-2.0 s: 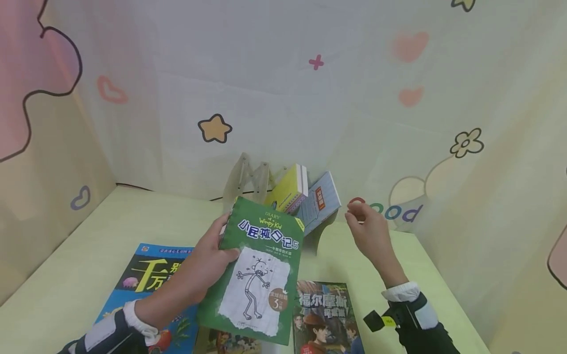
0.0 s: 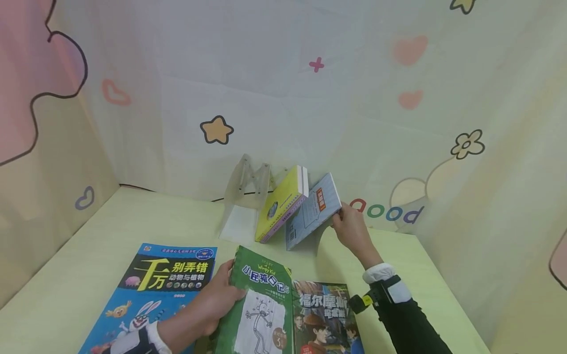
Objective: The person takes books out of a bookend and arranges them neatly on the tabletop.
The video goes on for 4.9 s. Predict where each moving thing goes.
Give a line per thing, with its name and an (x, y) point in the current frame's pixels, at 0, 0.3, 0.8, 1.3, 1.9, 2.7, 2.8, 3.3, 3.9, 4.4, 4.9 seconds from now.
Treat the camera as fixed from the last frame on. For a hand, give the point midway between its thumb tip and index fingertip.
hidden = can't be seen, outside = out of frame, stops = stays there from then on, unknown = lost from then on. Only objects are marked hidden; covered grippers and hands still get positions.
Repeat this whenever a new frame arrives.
green Wimpy Kid book: (257, 307) (254, 312) (252, 315) (252, 316) (251, 317) stops
left hand: (245, 268) (241, 273) (245, 289) (249, 311) (248, 322) (251, 332) (252, 330) (264, 289) (292, 224) (300, 204) (300, 193)

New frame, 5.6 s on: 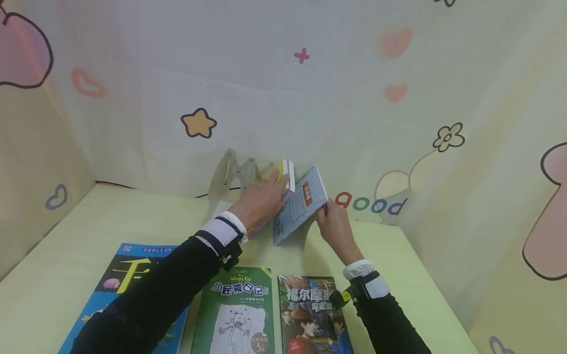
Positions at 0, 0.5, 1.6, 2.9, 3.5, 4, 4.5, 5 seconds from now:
yellow and white book: (278, 177) (275, 182) (272, 193) (243, 204) (225, 210) (219, 225) (228, 244) (235, 256)
left hand: (291, 189) (288, 194) (272, 196) (239, 192) (212, 185) (199, 191) (204, 201) (212, 208)

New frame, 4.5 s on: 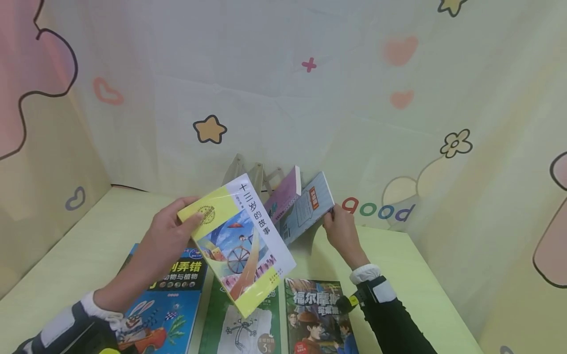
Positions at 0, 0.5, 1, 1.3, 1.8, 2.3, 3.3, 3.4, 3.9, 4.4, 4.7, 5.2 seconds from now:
yellow and white book: (237, 244) (244, 255) (255, 266) (262, 272) (273, 280) (282, 285) (291, 291) (293, 291) (319, 284) (336, 277) stops
left hand: (214, 203) (222, 210) (233, 218) (240, 224) (252, 231) (259, 235) (268, 243) (268, 243) (249, 220) (226, 188) (226, 175) (232, 175)
right hand: (326, 207) (324, 213) (326, 222) (321, 230) (305, 243) (293, 251) (294, 262) (297, 261) (326, 253) (346, 243) (350, 241) (352, 246)

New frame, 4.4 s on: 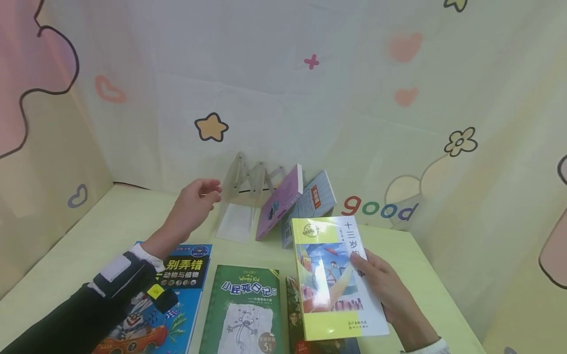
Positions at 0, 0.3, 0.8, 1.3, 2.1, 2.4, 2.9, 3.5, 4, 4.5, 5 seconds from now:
yellow and white book: (338, 276) (340, 273) (337, 274) (325, 280) (295, 293) (279, 298) (259, 307) (245, 312) (244, 314) stops
left hand: (227, 187) (227, 174) (234, 173) (235, 173) (239, 176) stops
right hand: (348, 243) (352, 241) (354, 245) (345, 249) (316, 257) (302, 263) (286, 273) (273, 280) (270, 292) stops

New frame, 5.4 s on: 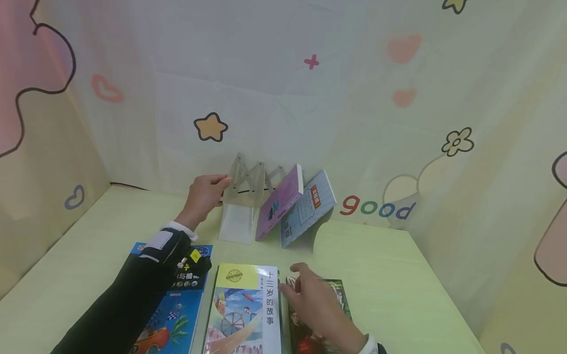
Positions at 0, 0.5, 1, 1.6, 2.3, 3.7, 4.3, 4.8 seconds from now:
light blue book: (307, 208) (307, 208) (307, 208) (306, 209) (304, 211) (299, 222) (313, 221) (336, 222)
right hand: (289, 269) (327, 220) (335, 186) (329, 178) (323, 187) (321, 204) (340, 200) (369, 201)

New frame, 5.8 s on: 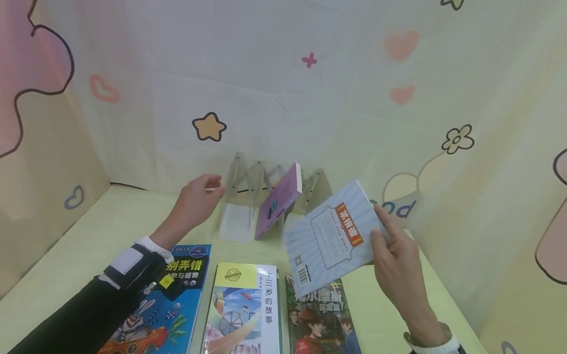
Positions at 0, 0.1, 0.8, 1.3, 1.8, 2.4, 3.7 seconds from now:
light blue book: (333, 239) (329, 239) (301, 241) (284, 236) (277, 237) (275, 234) (260, 210)
left hand: (231, 182) (235, 186) (283, 235) (295, 254) (288, 254) (278, 241) (246, 204)
right hand: (371, 213) (368, 213) (336, 217) (321, 219) (312, 217) (307, 218) (320, 224)

